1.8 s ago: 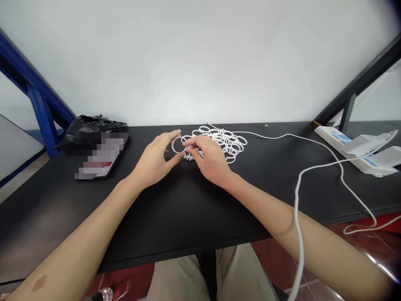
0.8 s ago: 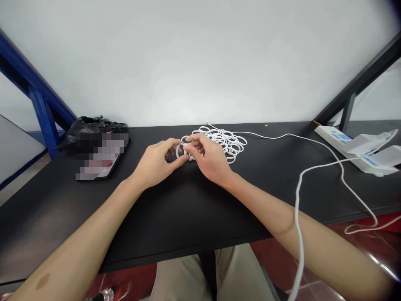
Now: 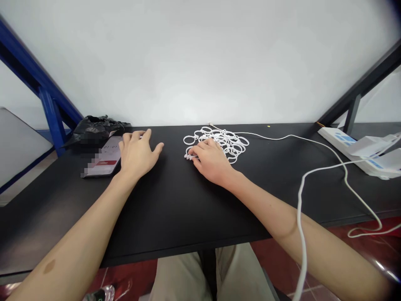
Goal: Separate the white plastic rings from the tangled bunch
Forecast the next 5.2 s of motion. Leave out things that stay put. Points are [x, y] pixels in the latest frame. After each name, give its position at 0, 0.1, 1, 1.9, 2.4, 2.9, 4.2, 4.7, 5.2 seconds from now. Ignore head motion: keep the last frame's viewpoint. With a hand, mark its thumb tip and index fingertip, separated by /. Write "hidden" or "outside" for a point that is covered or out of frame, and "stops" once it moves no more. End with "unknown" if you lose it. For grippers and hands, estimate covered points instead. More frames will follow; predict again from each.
white plastic ring: hidden hidden [188, 148] [178, 148] [182, 149] [185, 152] [149, 146] stops
white plastic ring: hidden hidden [185, 161] [185, 161] [185, 161] [185, 161] [184, 153] [188, 153] [166, 149]
left hand: [164, 142]/[154, 132] [168, 144]/[165, 135] [189, 160]/[191, 152] [179, 145]/[176, 148] [188, 154]/[185, 142] [192, 159]/[188, 148] [188, 161]/[190, 147] [192, 160]/[193, 150] [155, 150]/[154, 140]
right hand: [194, 156]/[189, 156] [193, 153]/[188, 152] [189, 144]/[186, 139] [186, 149]/[187, 149] [190, 144]/[187, 143] [189, 144]/[188, 150] [185, 148]/[186, 144] [189, 144]/[191, 150] [188, 153]/[188, 151]

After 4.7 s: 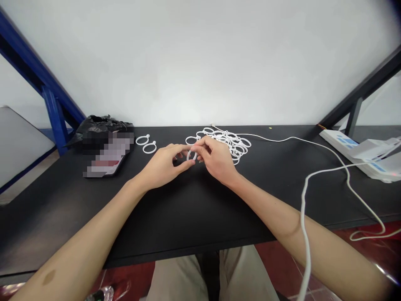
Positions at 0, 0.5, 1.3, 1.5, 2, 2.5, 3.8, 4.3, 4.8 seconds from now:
white plastic ring: [192, 155] [169, 150] [140, 144] stops
white plastic ring: hidden hidden [188, 147] [191, 151] hidden hidden [155, 141] stops
white plastic ring: hidden hidden hidden hidden [192, 154] [189, 154] hidden hidden [156, 142]
left hand: [194, 162]/[195, 151] [157, 150]/[156, 141] [185, 155]/[191, 154] [188, 160]/[195, 162] [162, 140]/[151, 127] [190, 157]/[188, 144] [187, 159]/[190, 152] [185, 151]/[188, 143] [192, 158]/[188, 146]
right hand: [192, 146]/[194, 151] [190, 154]/[190, 152] [194, 143]/[192, 135] [194, 143]/[192, 140] [194, 144]/[195, 150] [190, 146]/[190, 151] [195, 153]/[191, 154] [191, 151]/[189, 150] [189, 150]/[184, 144]

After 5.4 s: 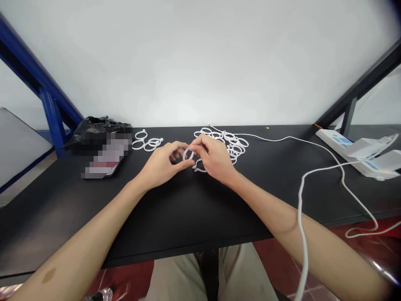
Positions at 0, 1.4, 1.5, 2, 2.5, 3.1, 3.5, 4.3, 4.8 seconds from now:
white plastic ring: [189, 155] [142, 142] [142, 142] [142, 142] [142, 142] [142, 142] [142, 142] hidden hidden
white plastic ring: [201, 166] [188, 154] [187, 154] [166, 154] [146, 154] stops
white plastic ring: hidden hidden hidden hidden hidden [191, 152] [192, 149] [186, 151] [158, 154]
left hand: [194, 161]/[190, 151] [193, 160]/[192, 153] [192, 161]/[191, 151] [164, 140]/[159, 129] [180, 151]/[183, 145] [200, 164]/[198, 153] [196, 160]/[197, 148] [191, 155]/[189, 145] [147, 150]/[138, 148]
right hand: [191, 145]/[193, 152] [188, 148]/[189, 149] [189, 148]/[189, 150] [199, 145]/[201, 140] [202, 146]/[201, 149] [193, 143]/[192, 147] [196, 140]/[194, 142] [192, 141]/[192, 145] [201, 150]/[198, 152]

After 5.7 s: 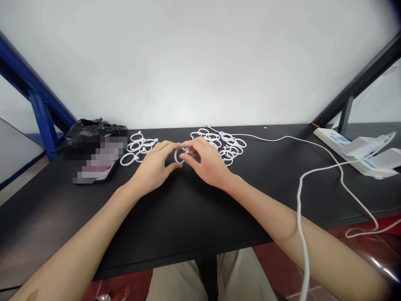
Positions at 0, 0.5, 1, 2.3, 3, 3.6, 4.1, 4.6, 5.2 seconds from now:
white plastic ring: [180, 156] [183, 159] hidden [144, 148] hidden hidden hidden hidden hidden
white plastic ring: hidden hidden hidden [184, 157] [183, 156] [162, 152] [142, 148] [142, 148] hidden
white plastic ring: hidden hidden hidden hidden hidden hidden [182, 152] [184, 158] [154, 156]
left hand: [180, 162]/[183, 149] [188, 166]/[188, 152] [156, 150]/[153, 136] [188, 164]/[186, 148] [186, 162]/[184, 148] [159, 153]/[155, 140] [186, 160]/[183, 142] [187, 165]/[188, 151] [150, 156]/[150, 145]
right hand: [182, 156]/[179, 149] [183, 153]/[185, 158] [198, 150]/[201, 144] [184, 150]/[184, 154] [184, 147]/[183, 149] [202, 149]/[203, 150] [182, 151]/[184, 156] [181, 151]/[184, 158] [202, 143]/[205, 142]

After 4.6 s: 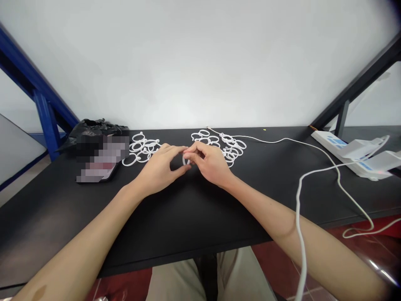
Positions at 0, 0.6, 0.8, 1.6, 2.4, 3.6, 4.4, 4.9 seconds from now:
white plastic ring: [186, 158] [156, 156] stops
white plastic ring: hidden hidden hidden hidden [205, 151] [188, 150] [167, 137] [147, 135]
left hand: [189, 165]/[190, 151] [153, 156]/[152, 146] [150, 160]/[150, 151] [171, 160]/[176, 151] [180, 160]/[182, 155] [187, 156]/[186, 157] [165, 143]/[166, 144] [150, 132]/[144, 139]
right hand: [184, 152]/[187, 159] [204, 144]/[207, 143] [204, 146]/[210, 143] [207, 149]/[205, 149] [201, 156]/[203, 152] [193, 139]/[190, 142] [194, 145]/[193, 143] [194, 149]/[192, 148]

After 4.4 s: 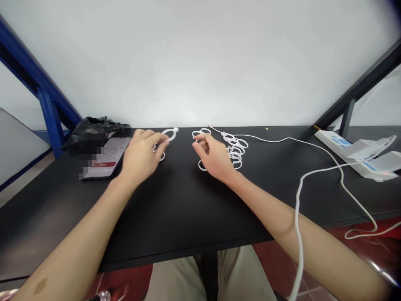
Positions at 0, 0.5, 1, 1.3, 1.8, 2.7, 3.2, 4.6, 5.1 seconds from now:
white plastic ring: [169, 135] [147, 133] [153, 137] [153, 137] [153, 137] [153, 137] [153, 137] [153, 137] hidden
white plastic ring: hidden hidden hidden hidden [204, 146] [191, 153] [196, 155] [202, 140] [149, 131]
left hand: [167, 141]/[167, 142] [152, 130]/[145, 137] [141, 132]/[144, 134] [176, 144]/[178, 142] [190, 155]/[193, 153] [184, 149]/[186, 151] [197, 159]/[195, 150] [193, 159]/[190, 164] [195, 161]/[192, 165]
right hand: [195, 143]/[194, 141] [195, 148]/[194, 147] [202, 144]/[201, 146] [206, 144]/[206, 146] [206, 148]/[207, 151] [192, 147]/[190, 148] [194, 143]/[197, 150] [197, 139]/[197, 139] [156, 130]/[151, 129]

